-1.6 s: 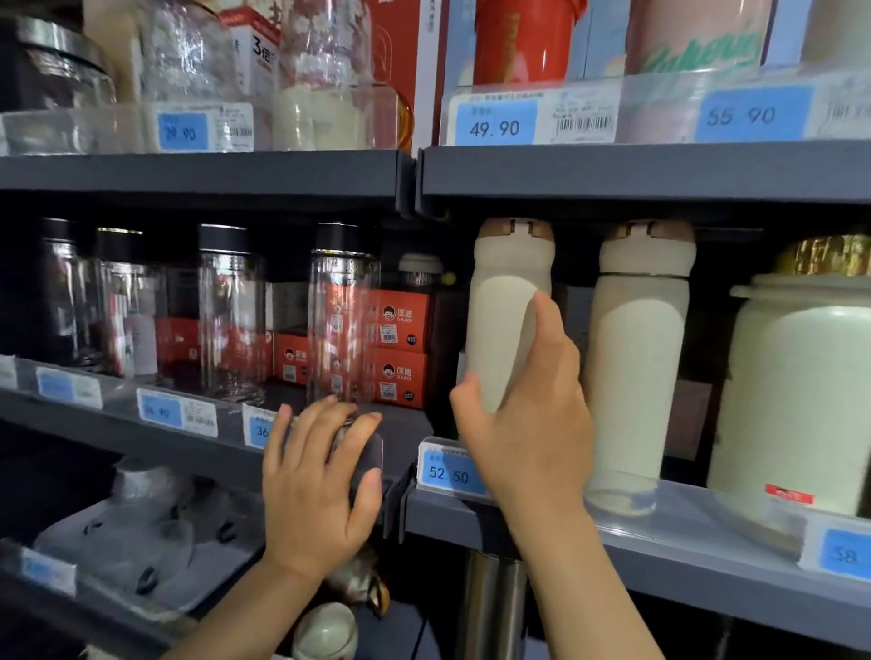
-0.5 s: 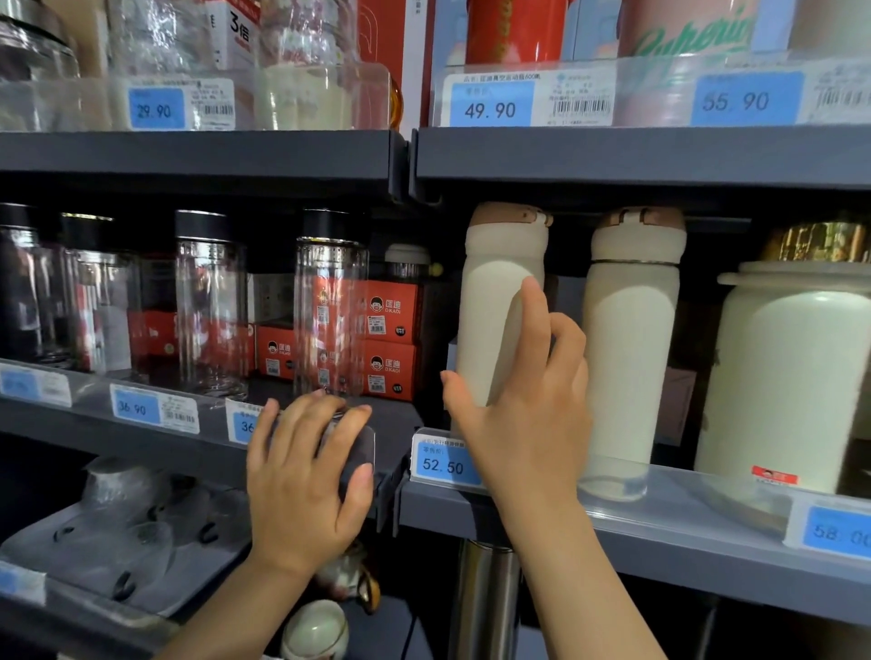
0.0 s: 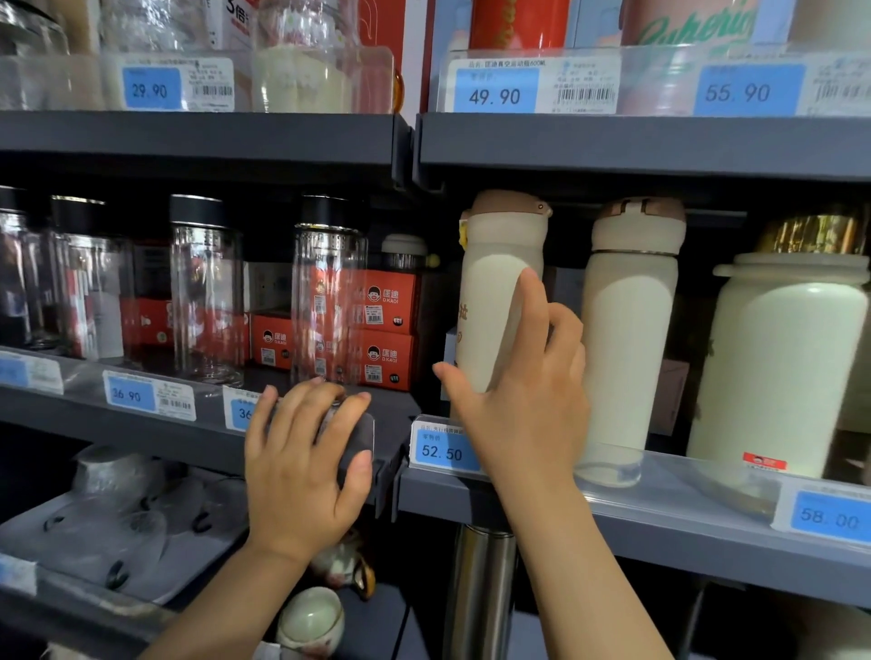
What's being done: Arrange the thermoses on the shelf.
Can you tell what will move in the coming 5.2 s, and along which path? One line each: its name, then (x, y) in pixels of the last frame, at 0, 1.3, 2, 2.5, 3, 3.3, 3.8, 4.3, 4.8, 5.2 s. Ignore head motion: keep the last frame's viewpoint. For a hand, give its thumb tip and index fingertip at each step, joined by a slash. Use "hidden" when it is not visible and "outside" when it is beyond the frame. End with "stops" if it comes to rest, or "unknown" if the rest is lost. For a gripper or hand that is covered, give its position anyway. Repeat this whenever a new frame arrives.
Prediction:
left hand: (360, 434)/(357, 390) (364, 426)/(358, 390) (361, 430)/(357, 389) (363, 427)/(356, 390) (360, 433)/(355, 389) (361, 434)/(356, 389) (361, 431)/(356, 387) (369, 439)/(388, 377) (369, 437)/(373, 383) (368, 436)/(372, 385)
right hand: (437, 368)/(527, 274) (452, 375)/(537, 271) (446, 384)/(527, 280) (448, 374)/(519, 276) (571, 384)/(653, 309) (567, 388)/(651, 308) (563, 392)/(667, 299) (563, 390)/(664, 299) (566, 395)/(676, 297) (559, 392)/(665, 297)

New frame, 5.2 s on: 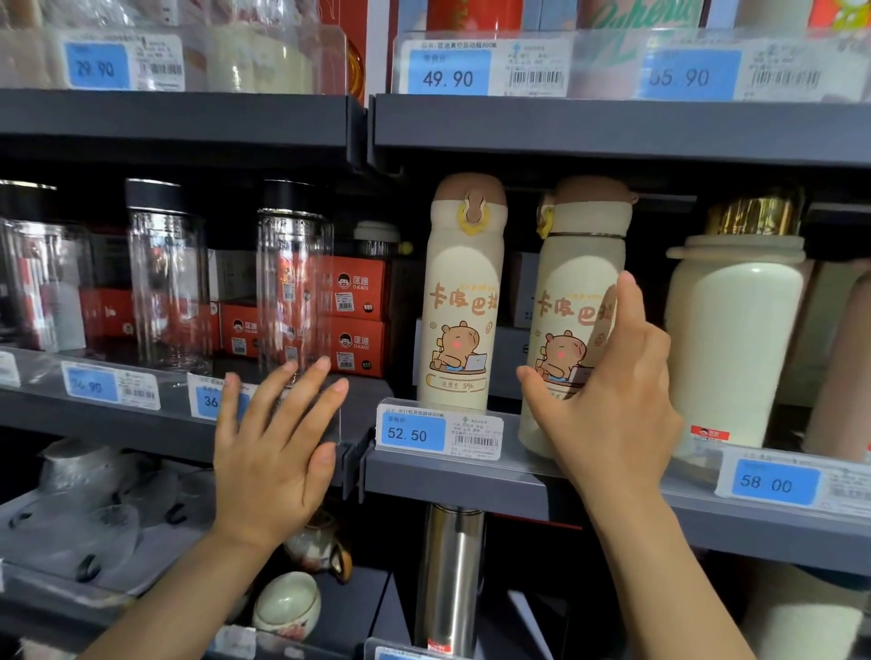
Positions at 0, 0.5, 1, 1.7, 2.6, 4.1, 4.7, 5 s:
cream FLOWERS thermos with gold cap: (729, 332) (729, 332) (729, 332) (729, 332) (760, 337) (747, 337) stops
left hand: (334, 420)/(339, 370) (334, 420)/(339, 372) (335, 421)/(340, 371) (385, 431)/(374, 377) (665, 486)/(654, 424) (667, 490)/(662, 426) stops
right hand: (522, 373)/(619, 279) (533, 376)/(618, 282) (531, 374)/(612, 285) (587, 368)/(675, 309) (723, 386)/(827, 280) (682, 388)/(807, 291) (685, 388)/(802, 297) (706, 395)/(798, 299)

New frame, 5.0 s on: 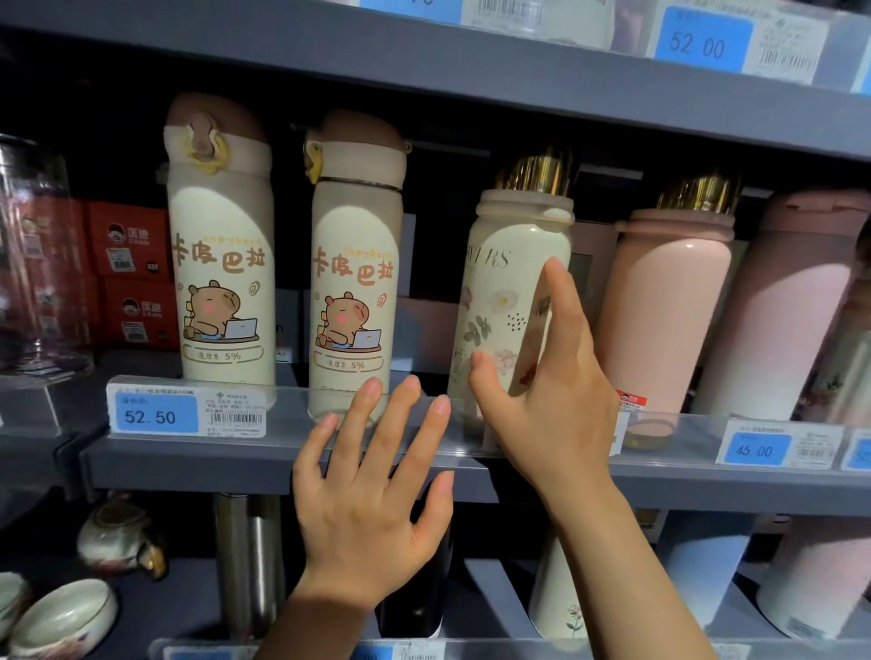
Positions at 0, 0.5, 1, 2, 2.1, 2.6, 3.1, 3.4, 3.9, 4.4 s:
right hand: (476, 354)/(550, 257) (474, 355)/(558, 264) (473, 358)/(553, 259) (459, 359)/(560, 258) (467, 360)/(561, 257) (475, 360)/(561, 253) (491, 359)/(580, 248) (529, 355)/(584, 280) (610, 354)/(713, 294) (614, 352)/(728, 292)

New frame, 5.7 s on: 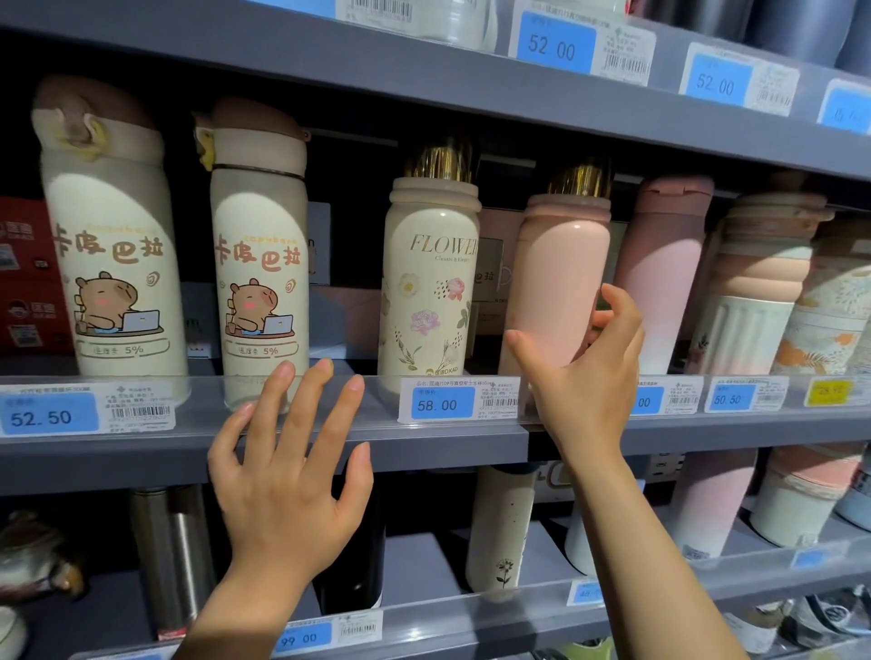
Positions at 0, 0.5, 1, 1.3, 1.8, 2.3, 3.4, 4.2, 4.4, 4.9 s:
cream FLOWERS thermos with gold cap: (429, 275) (429, 275) (429, 275) (429, 275) (429, 275) (429, 275) (429, 275) (429, 275) (427, 276) (449, 276)
right hand: (510, 332)/(599, 284) (502, 332)/(603, 270) (521, 335)/(594, 273) (516, 333)/(622, 268) (515, 330)/(622, 267) (510, 327)/(615, 270) (520, 324)/(611, 268) (406, 303)/(489, 229) (378, 314)/(468, 216) (400, 313)/(482, 223)

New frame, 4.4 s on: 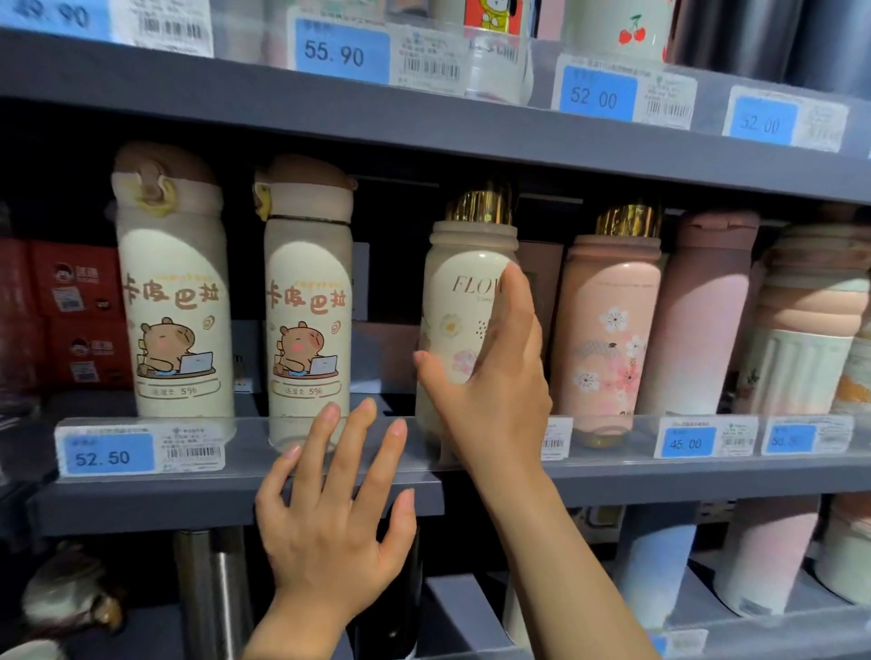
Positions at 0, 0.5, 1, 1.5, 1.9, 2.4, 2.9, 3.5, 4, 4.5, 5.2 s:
cream capybara thermos with dark neck ring: (309, 302) (309, 302) (309, 302) (303, 309) (347, 308) stops
cream FLOWERS thermos with gold cap: (467, 316) (489, 315) stops
left hand: (398, 472)/(391, 411) (402, 472)/(396, 412) (393, 478)/(379, 441) (219, 507)/(205, 432) (221, 501)/(201, 432) (233, 505)/(202, 428) (627, 463)/(634, 400) (646, 451)/(632, 395) (646, 450)/(625, 396) (641, 467)/(631, 410) (642, 465)/(630, 406)
right hand: (418, 353)/(509, 258) (440, 353)/(523, 265) (392, 345)/(447, 271) (263, 354)/(327, 237) (305, 356)/(367, 246) (339, 387)/(371, 294) (665, 373)/(700, 327) (660, 364)/(761, 279) (663, 365)/(755, 276) (670, 368)/(764, 278) (676, 370)/(754, 281)

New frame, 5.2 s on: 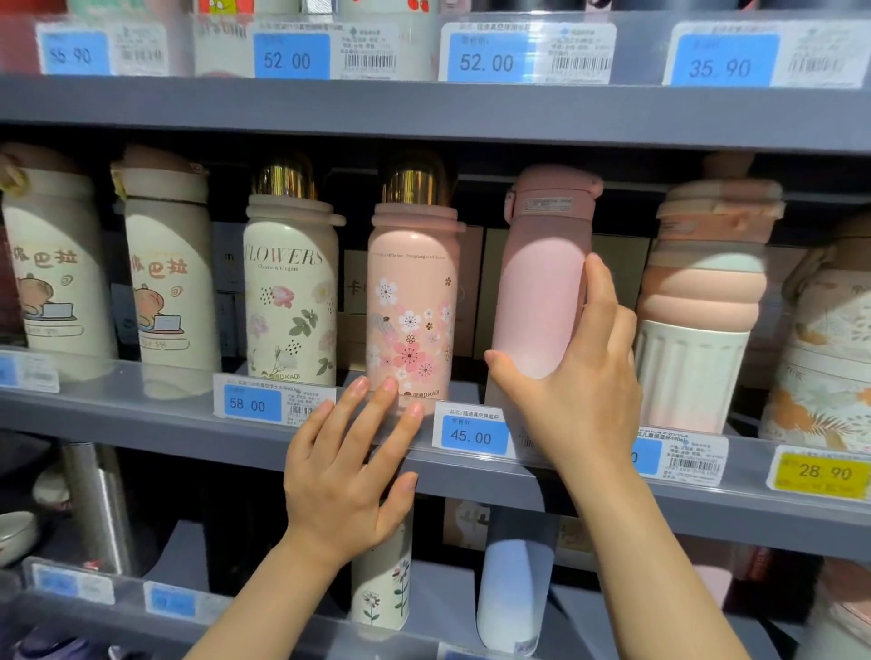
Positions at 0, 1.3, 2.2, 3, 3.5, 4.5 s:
right hand: (493, 357)/(590, 256) (496, 357)/(597, 257) (496, 352)/(583, 253) (564, 349)/(663, 267) (648, 364)/(774, 273) (653, 377)/(774, 273)

